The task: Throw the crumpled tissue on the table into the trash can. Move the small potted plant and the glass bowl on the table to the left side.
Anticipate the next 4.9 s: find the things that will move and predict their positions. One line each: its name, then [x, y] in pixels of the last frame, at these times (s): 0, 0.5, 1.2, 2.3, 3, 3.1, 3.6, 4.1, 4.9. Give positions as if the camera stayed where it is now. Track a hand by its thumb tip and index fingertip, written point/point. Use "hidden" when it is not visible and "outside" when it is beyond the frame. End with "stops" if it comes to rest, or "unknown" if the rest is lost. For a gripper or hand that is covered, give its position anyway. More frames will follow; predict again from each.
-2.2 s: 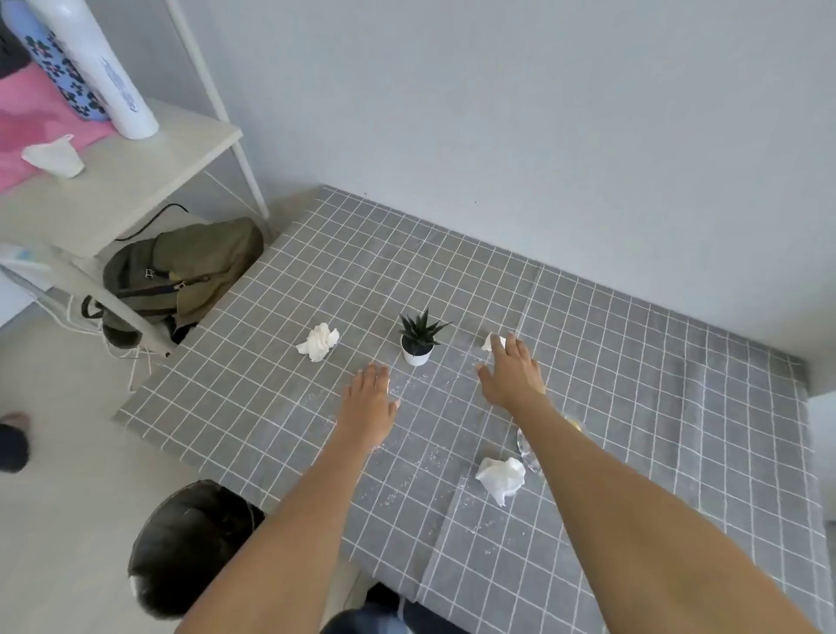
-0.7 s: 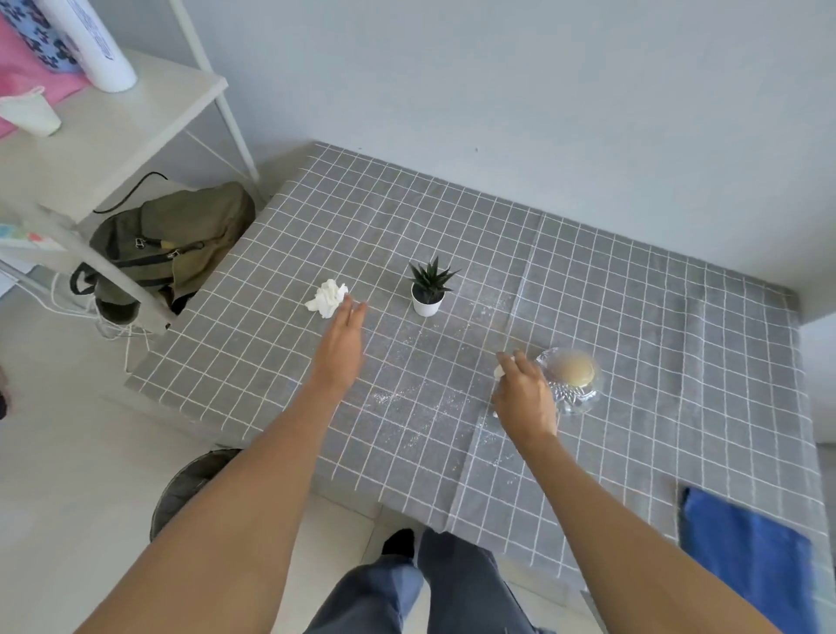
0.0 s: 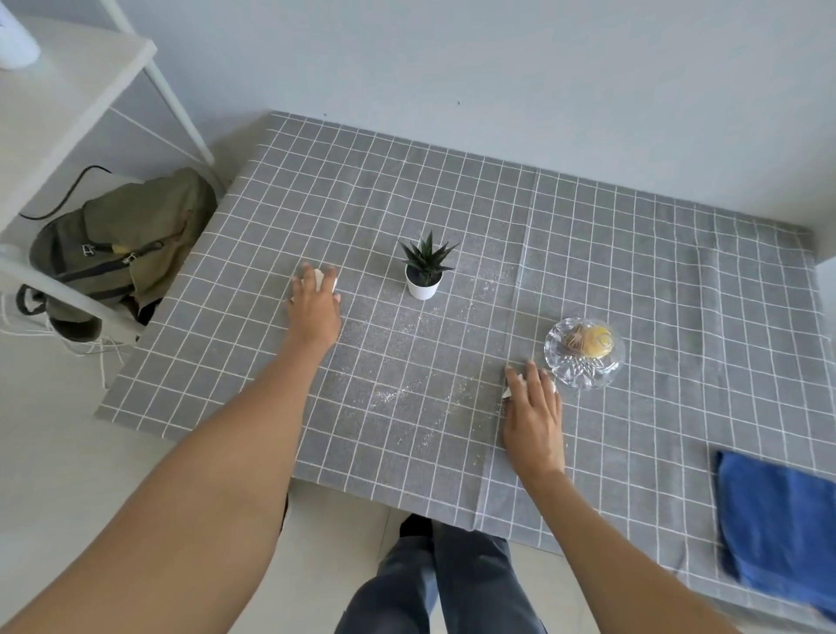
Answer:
crumpled white tissue: [317, 278] [333, 309] [225, 449] [182, 554] [204, 551] [207, 549] [247, 508] [258, 497] [258, 497]
crumpled white tissue: [512, 390] [509, 387] hidden [236, 511] [247, 496] [239, 503] [252, 507] [264, 512] [264, 512]
left hand: [332, 293]/[328, 266] [324, 328]/[334, 302] [200, 511]/[184, 466] outside/[86, 600] [147, 595]/[129, 571] [147, 593]/[133, 567] [160, 561]/[124, 553] [48, 580]/[26, 562] [101, 452]/[71, 412]
right hand: [520, 406]/[513, 371] [536, 408]/[512, 365] [367, 412]/[308, 380] [171, 565]/[119, 554] [181, 548]/[152, 527] [185, 542]/[157, 521] [199, 519]/[182, 495] [112, 525]/[107, 490] [241, 427]/[249, 376]

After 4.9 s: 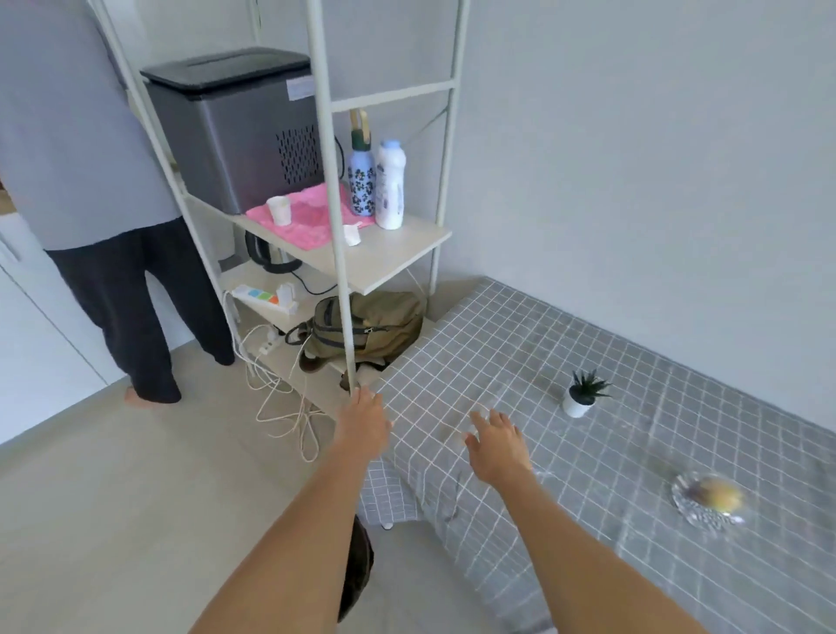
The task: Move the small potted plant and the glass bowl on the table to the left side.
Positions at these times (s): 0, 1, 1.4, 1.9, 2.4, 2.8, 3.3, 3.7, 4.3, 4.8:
small plant in white pot: [580, 396] [580, 396] [580, 396] [580, 396] [581, 397] [581, 394] [534, 387] [471, 382] [443, 363] [443, 360]
glass bowl with yellow ornament: [709, 501] [709, 501] [709, 501] [709, 501] [700, 490] [695, 481] [635, 431] [547, 375] [480, 342] [473, 339]
left hand: [391, 413]/[378, 388] [605, 463]/[592, 428] [570, 437]/[555, 404] [589, 417]/[559, 385] [592, 411]/[575, 397] [590, 409]/[577, 394] [548, 400]/[523, 381] [487, 391]/[457, 376] [457, 367]/[429, 360] [456, 365]/[431, 360]
right hand: [470, 430]/[476, 405] [716, 509]/[739, 483] [682, 500]/[741, 481] [667, 499]/[734, 482] [665, 491]/[729, 480] [661, 482]/[725, 470] [609, 439]/[654, 415] [527, 390]/[558, 358] [466, 359]/[486, 325] [461, 356]/[478, 320]

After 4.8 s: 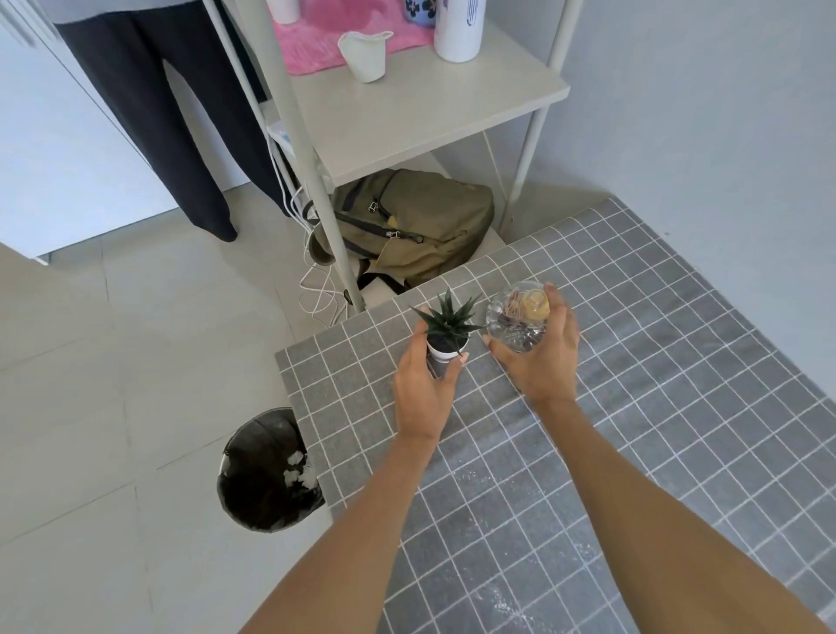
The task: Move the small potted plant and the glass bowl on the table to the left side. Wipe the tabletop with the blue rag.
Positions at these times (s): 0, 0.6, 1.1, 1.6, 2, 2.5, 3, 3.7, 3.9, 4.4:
small plant in white pot: [447, 337] [470, 359] stops
glass bowl with yellow ornament: [520, 315] [537, 327] stops
left hand: [466, 353]/[432, 327] [481, 377]/[450, 341] [482, 436]/[431, 372] [560, 554]/[535, 475] outside outside outside outside outside outside
right hand: [485, 337]/[545, 285] [502, 352]/[561, 298] [564, 390]/[627, 348] outside outside outside outside outside outside outside

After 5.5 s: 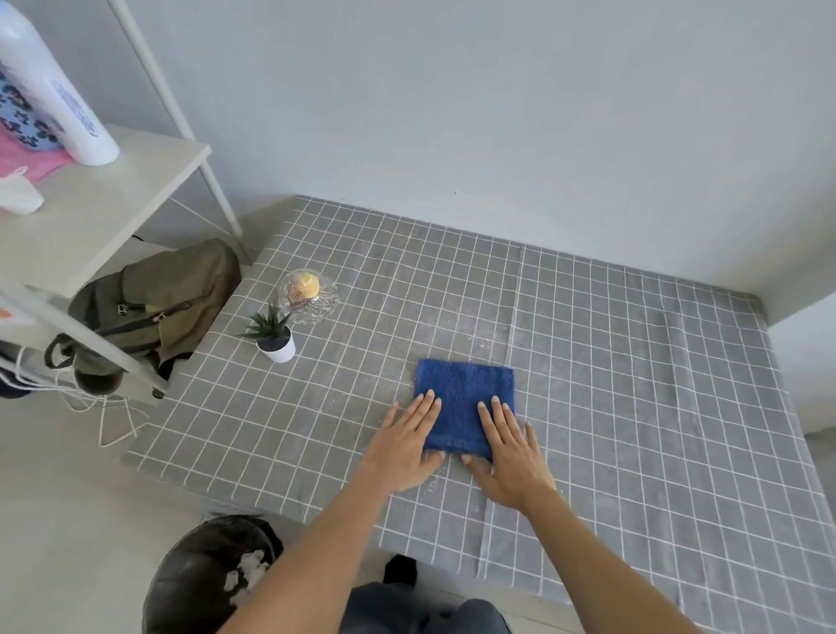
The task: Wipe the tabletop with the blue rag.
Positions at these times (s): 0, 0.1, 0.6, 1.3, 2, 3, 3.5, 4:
blue rag: [465, 405] [465, 405] [465, 408] [501, 412] [489, 404] [422, 405] [350, 416] [362, 426]
left hand: [441, 446]/[437, 396] [438, 434]/[431, 385] [395, 360]/[389, 331] [388, 363]/[387, 333] [371, 366]/[373, 337] [309, 393]/[315, 361] [281, 394]/[291, 363] [279, 393]/[287, 360]
right hand: [463, 451]/[486, 400] [462, 449]/[485, 399] [414, 402]/[444, 360] [471, 393]/[486, 363] [465, 383]/[478, 359] [390, 396]/[399, 366] [319, 402]/[335, 369] [336, 405]/[357, 375]

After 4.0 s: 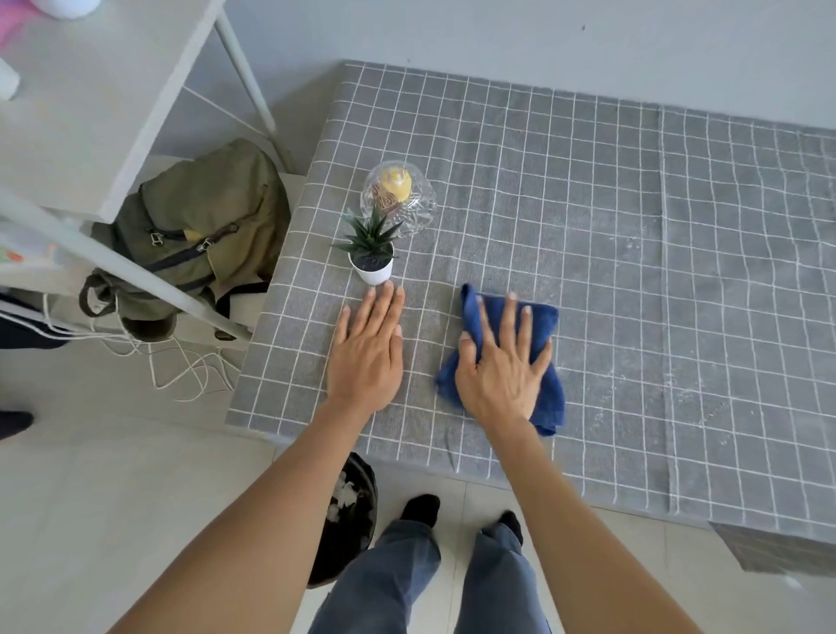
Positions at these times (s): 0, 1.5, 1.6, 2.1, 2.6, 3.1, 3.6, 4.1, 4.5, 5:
blue rag: [506, 358] [512, 367] [479, 372] [477, 375] [481, 373] [577, 373] [620, 379] [572, 392] [674, 407] [623, 405]
left hand: [393, 327]/[394, 285] [391, 327]/[391, 286] [392, 326]/[392, 286] [391, 328]/[391, 287] [392, 327]/[393, 288] [417, 326]/[411, 288] [482, 347]/[480, 306] stops
right hand: [468, 336]/[483, 297] [478, 343]/[497, 308] [442, 352]/[450, 311] [438, 355]/[444, 315] [441, 354]/[448, 314] [543, 347]/[559, 317] [587, 356]/[602, 323] [537, 376]/[543, 335] [646, 378]/[674, 348] [597, 380]/[615, 348]

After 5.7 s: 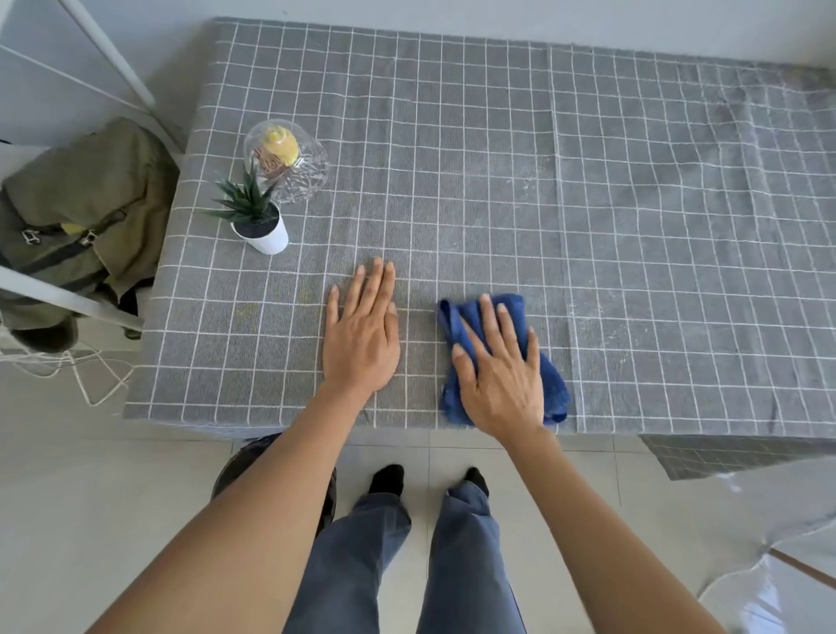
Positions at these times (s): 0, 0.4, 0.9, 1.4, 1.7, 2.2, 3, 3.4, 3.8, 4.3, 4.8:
blue rag: [499, 359] [498, 362] [524, 351] [504, 355] [515, 349] [536, 352] [590, 350] [613, 349] [648, 346] [623, 340] [611, 343]
left hand: [386, 305]/[383, 263] [385, 305]/[382, 264] [386, 305]/[381, 263] [386, 304]/[381, 264] [386, 304]/[383, 264] [385, 304]/[382, 263] [384, 305]/[383, 266] [455, 303]/[445, 264] [522, 312]/[515, 273] stops
right hand: [462, 350]/[465, 309] [461, 350]/[467, 310] [491, 328]/[508, 295] [464, 344]/[466, 305] [478, 334]/[485, 295] [497, 338]/[506, 299] [559, 331]/[572, 297] [582, 330]/[597, 295] [622, 324]/[632, 292] [593, 323]/[591, 290] [573, 327]/[571, 294]

